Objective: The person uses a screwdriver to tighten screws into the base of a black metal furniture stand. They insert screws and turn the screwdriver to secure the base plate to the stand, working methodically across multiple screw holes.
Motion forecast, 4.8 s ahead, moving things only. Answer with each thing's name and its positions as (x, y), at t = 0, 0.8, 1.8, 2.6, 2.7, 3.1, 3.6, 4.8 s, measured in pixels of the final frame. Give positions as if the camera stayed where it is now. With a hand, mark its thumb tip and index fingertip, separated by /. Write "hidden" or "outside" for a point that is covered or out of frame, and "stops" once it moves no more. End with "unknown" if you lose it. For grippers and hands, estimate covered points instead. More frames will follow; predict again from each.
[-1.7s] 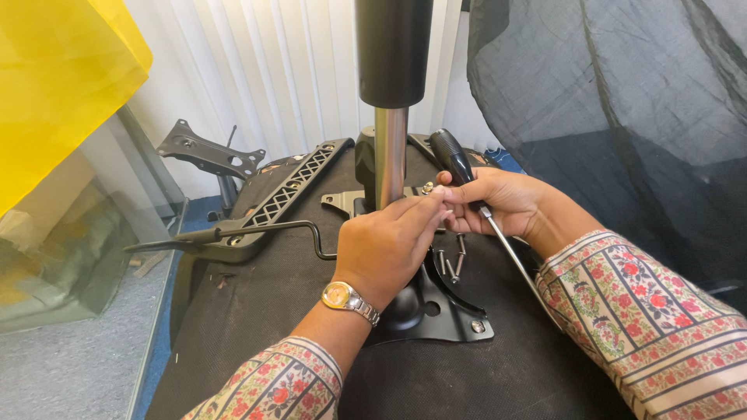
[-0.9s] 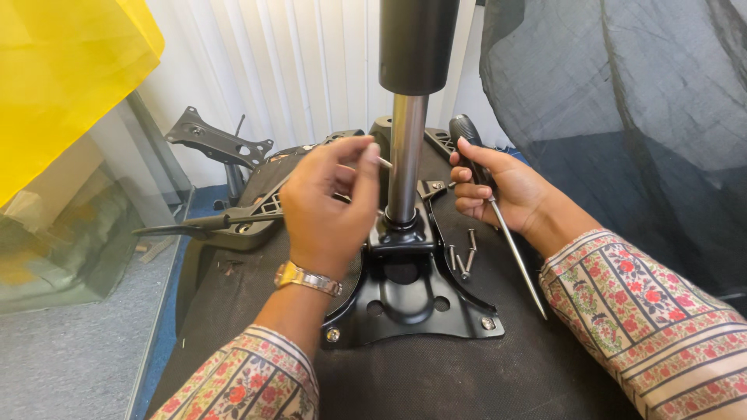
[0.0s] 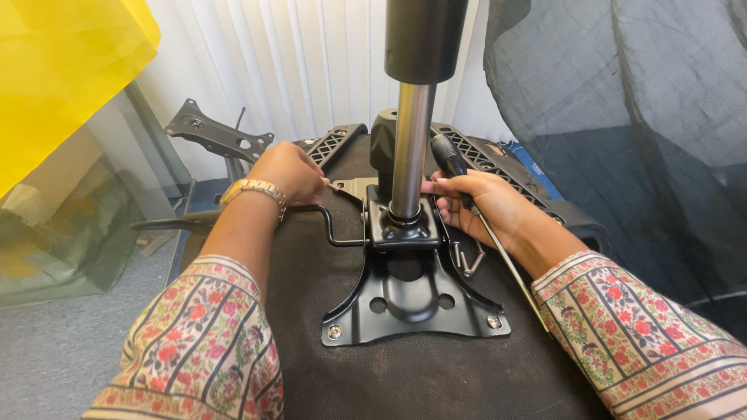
black-handled screwdriver: (476, 212) (479, 214) (479, 216) (480, 216) (480, 216) (480, 216) (502, 193) (516, 91)
left hand: (325, 187)/(320, 183) (334, 182)/(350, 175) (340, 181)/(341, 179) (328, 176)/(345, 178) (326, 174)/(342, 174) (331, 179)/(343, 184) (325, 172)/(338, 172) (330, 179)/(327, 166)
right hand: (445, 179)/(437, 180) (448, 182)/(439, 181) (447, 182)/(437, 181) (448, 182)/(437, 182) (448, 183)/(437, 182) (450, 180)/(439, 181) (489, 132)/(468, 149) (576, 49)/(538, 73)

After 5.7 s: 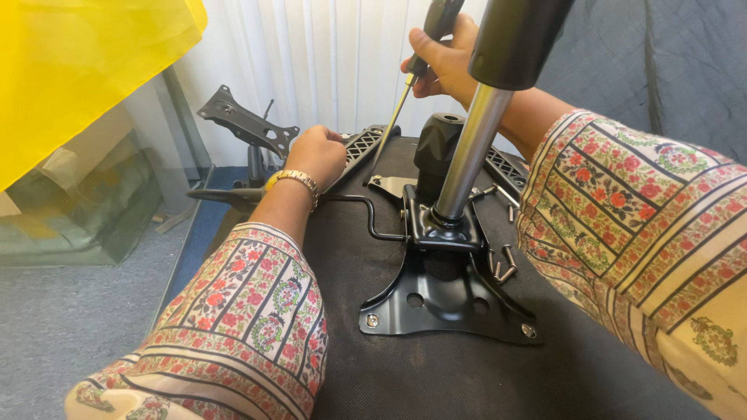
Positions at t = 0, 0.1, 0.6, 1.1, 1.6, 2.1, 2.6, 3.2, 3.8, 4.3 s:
black-handled screwdriver: (411, 79) (405, 82) (408, 100) (425, 92) (423, 92) (420, 95) (412, 94) (405, 89) stops
left hand: (331, 150)/(336, 142) (331, 151)/(335, 142) (338, 158)/(338, 154) (345, 169)/(342, 174) (372, 200)/(373, 177) (378, 204)/(380, 183) (378, 203)/(380, 182) (377, 202)/(372, 183) (374, 202)/(375, 186) (379, 204)/(379, 186)
right hand: (419, 30)/(430, 32) (408, 32)/(421, 37) (410, 55)/(420, 59) (438, 40)/(473, 36) (428, 42)/(447, 38) (422, 48)/(437, 50) (411, 64)/(424, 50) (398, 69)/(411, 53) (395, 73)/(404, 68) (397, 73)/(404, 61)

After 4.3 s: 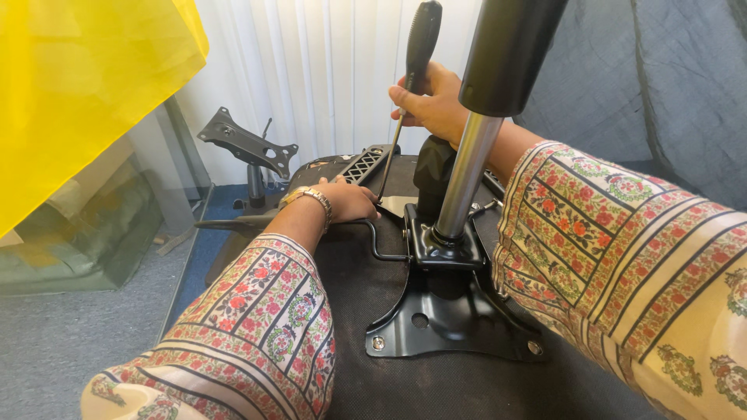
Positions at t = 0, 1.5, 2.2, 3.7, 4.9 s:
left hand: (380, 218)/(380, 200) (378, 210)/(370, 205) (381, 211)/(372, 203) (348, 214)/(320, 179) (342, 214)/(319, 200)
right hand: (396, 90)/(402, 78) (389, 83)/(386, 78) (392, 88)/(392, 71) (396, 87)/(397, 79) (392, 86)/(395, 78)

